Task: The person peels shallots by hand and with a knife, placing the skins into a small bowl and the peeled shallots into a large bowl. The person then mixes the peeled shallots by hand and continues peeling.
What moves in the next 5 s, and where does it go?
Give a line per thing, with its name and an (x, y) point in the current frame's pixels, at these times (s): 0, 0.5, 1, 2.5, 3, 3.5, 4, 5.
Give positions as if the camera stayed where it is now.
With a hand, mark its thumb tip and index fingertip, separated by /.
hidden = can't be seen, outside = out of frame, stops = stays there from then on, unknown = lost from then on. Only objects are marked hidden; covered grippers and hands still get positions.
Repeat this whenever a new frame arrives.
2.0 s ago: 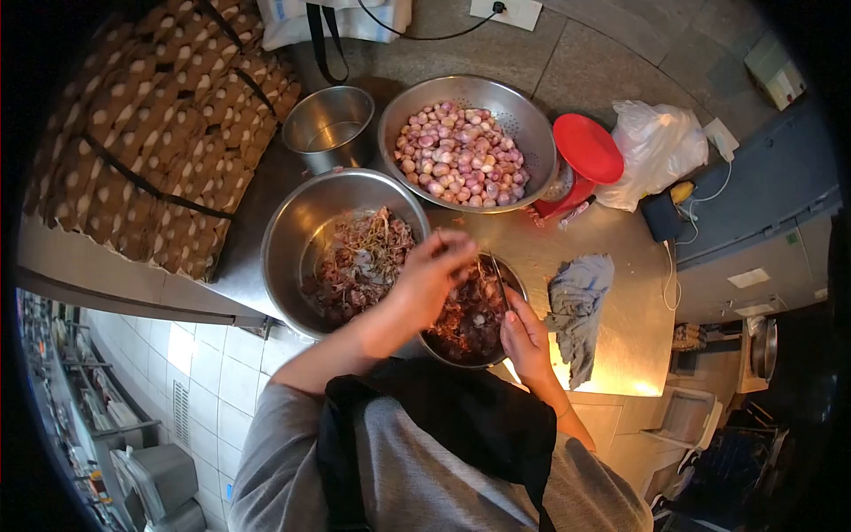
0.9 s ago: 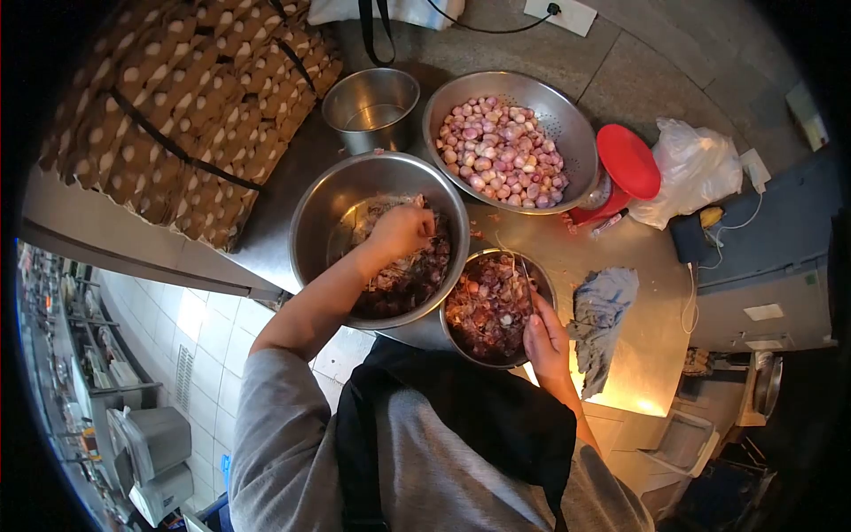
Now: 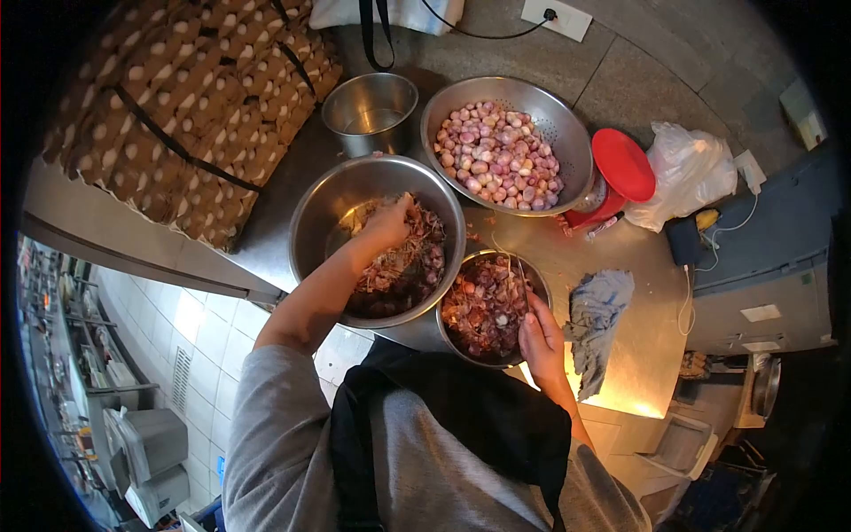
small kitchen knife: (525, 285) (523, 285) (516, 288) (517, 292) (514, 292) (517, 304) (513, 306) (537, 289)
small shallot: hidden hidden hidden (401, 226) (413, 252) (502, 292) (502, 296) (522, 305)
left hand: (405, 228)/(408, 215) (391, 229)/(394, 217) (387, 218)/(397, 206) (411, 239)/(401, 228) (430, 257)/(428, 246) (503, 303)/(503, 276) (505, 307)/(498, 290) (518, 320)/(519, 301)
right hand: (528, 317)/(523, 295) (527, 317)/(521, 297) (521, 320)/(518, 299) (523, 324)/(520, 302) (522, 322)/(517, 301) (525, 335)/(520, 303) (520, 335)/(524, 300) (545, 318)/(539, 313)

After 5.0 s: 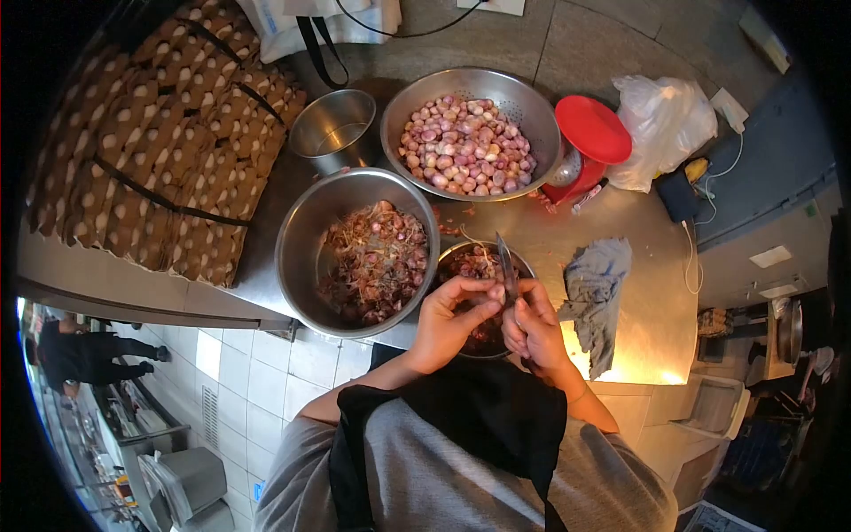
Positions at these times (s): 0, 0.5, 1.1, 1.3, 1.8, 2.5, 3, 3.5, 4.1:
small kitchen knife: (508, 273) (499, 281) (530, 271) (503, 280) (490, 283) (522, 271) (529, 274) (521, 276) (508, 290)
small shallot: (496, 291) (488, 290) (482, 283) (484, 283) (478, 285) hidden hidden hidden (478, 283)
left hand: (495, 307)/(493, 287) (487, 297)/(492, 282) (470, 284)/(479, 270) (475, 286)/(477, 272) (481, 294)/(470, 284) (471, 287)/(469, 266) (494, 340)/(489, 333) (473, 341)/(485, 335) (470, 282)/(477, 273)
right hand: (520, 301)/(515, 297) (513, 307)/(509, 301) (536, 295)/(533, 272) (516, 312)/(506, 282) (503, 311)/(504, 277) (530, 295)/(524, 268) (536, 300)/(526, 273) (527, 302)/(521, 271) (516, 312)/(505, 284)

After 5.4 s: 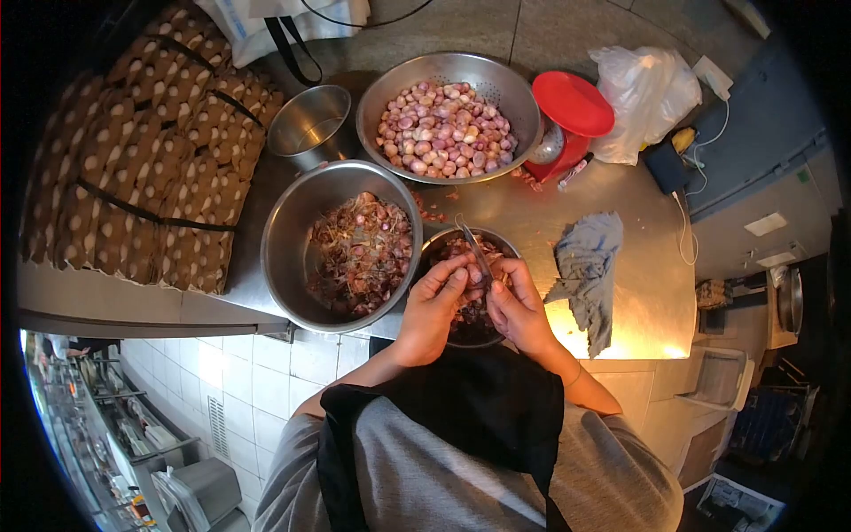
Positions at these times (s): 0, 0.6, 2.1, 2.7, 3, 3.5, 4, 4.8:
small kitchen knife: (481, 261) (499, 248) (489, 262) (498, 258) (513, 248) (484, 275) (500, 267) (507, 262)
left hand: (465, 274)/(471, 260) (461, 275)/(468, 253) (462, 274)/(456, 254) (467, 278)/(464, 258) (467, 282)/(468, 261) (465, 282)/(466, 268) (440, 152)/(439, 131) (460, 291)/(469, 272)
right hand: (496, 283)/(491, 276) (513, 275)/(505, 249) (503, 293)/(488, 269) (507, 286)/(498, 262) (521, 278)/(513, 252) (500, 302)/(487, 274) (507, 292)/(501, 265) (515, 286)/(506, 262)

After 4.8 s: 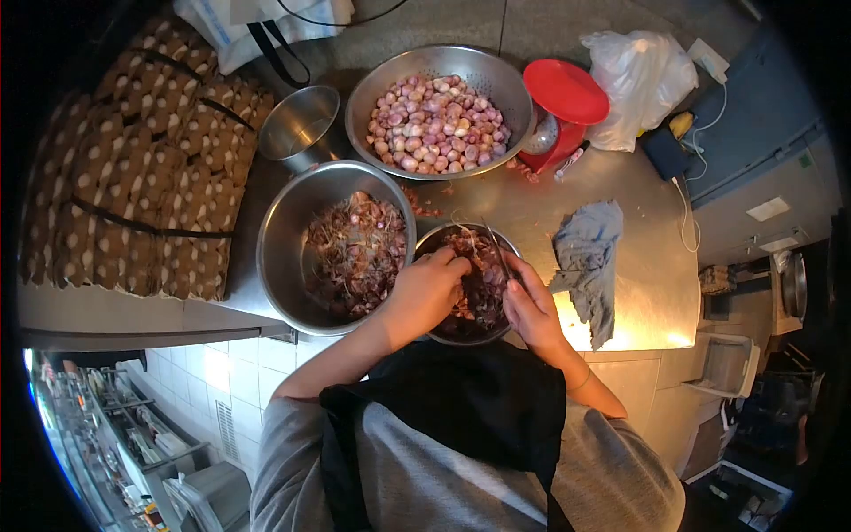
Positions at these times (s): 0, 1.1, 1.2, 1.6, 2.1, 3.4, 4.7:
small kitchen knife: (501, 258) (480, 269) (480, 268) (486, 269) (505, 261) hidden (465, 289)
small shallot: hidden hidden hidden hidden hidden (363, 203) (439, 265)
left hand: (455, 289)/(464, 269) (462, 282)/(462, 272) (461, 281)/(463, 269) (453, 277)/(456, 263) (450, 262)/(448, 242) (373, 216)/(366, 196) (437, 274)/(431, 259)
right hand: (510, 282)/(501, 258) (497, 295)/(481, 268) (498, 292)/(483, 267) (500, 300)/(487, 266) (504, 290)/(499, 254) (497, 293)/(487, 273) (486, 318)/(476, 281)

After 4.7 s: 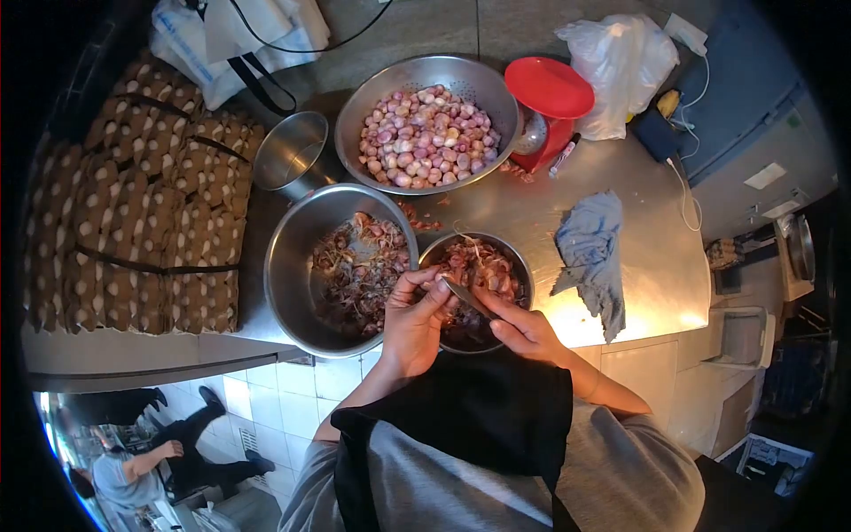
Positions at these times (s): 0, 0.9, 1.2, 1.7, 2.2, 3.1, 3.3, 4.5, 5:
small kitchen knife: (469, 299) (481, 271) (480, 270) (501, 258) (475, 294) (479, 271) (481, 272) (472, 284) (482, 274)
small shallot: (441, 279) (470, 288) (469, 285) (474, 286) (462, 285) (478, 289) (475, 293) (465, 286) (465, 286)
left hand: (440, 288)/(433, 274) (460, 291)/(459, 276) (452, 287)/(448, 271) (465, 293)/(454, 269) (460, 292)/(453, 278) (478, 300)/(475, 279) (478, 304)/(474, 281) (463, 300)/(454, 285) (458, 296)/(453, 281)
right hand: (493, 326)/(480, 291) (504, 299)/(489, 289) (501, 295)/(486, 285) (515, 280)/(502, 266) (498, 322)/(482, 287) (497, 295)/(493, 289) (485, 301)/(488, 287) (490, 311)/(477, 279) (507, 291)/(480, 276)

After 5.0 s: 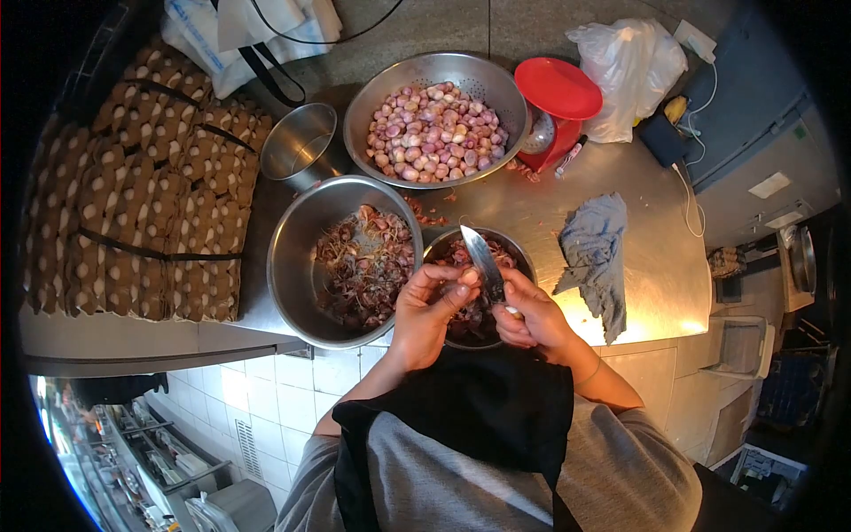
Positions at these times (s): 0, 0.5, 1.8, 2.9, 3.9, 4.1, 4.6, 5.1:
small kitchen knife: (487, 269) (480, 274) (510, 251) (483, 266) (453, 285) (457, 290) (479, 265) hidden
small shallot: hidden hidden hidden hidden (433, 268) (437, 271) (461, 275) (423, 292)
left hand: (462, 289)/(457, 274) (461, 283)/(462, 266) (466, 289)/(471, 267) (361, 173)/(362, 160) (433, 277)/(435, 259) (441, 282)/(439, 264) (465, 288)/(447, 259) (430, 298)/(423, 283)
right hand: (511, 287)/(484, 270) (508, 292)/(484, 275) (532, 273)/(509, 255) (503, 290)/(486, 275) (474, 313)/(463, 277) (477, 320)/(467, 281) (482, 300)/(477, 270) (457, 295)/(458, 269)

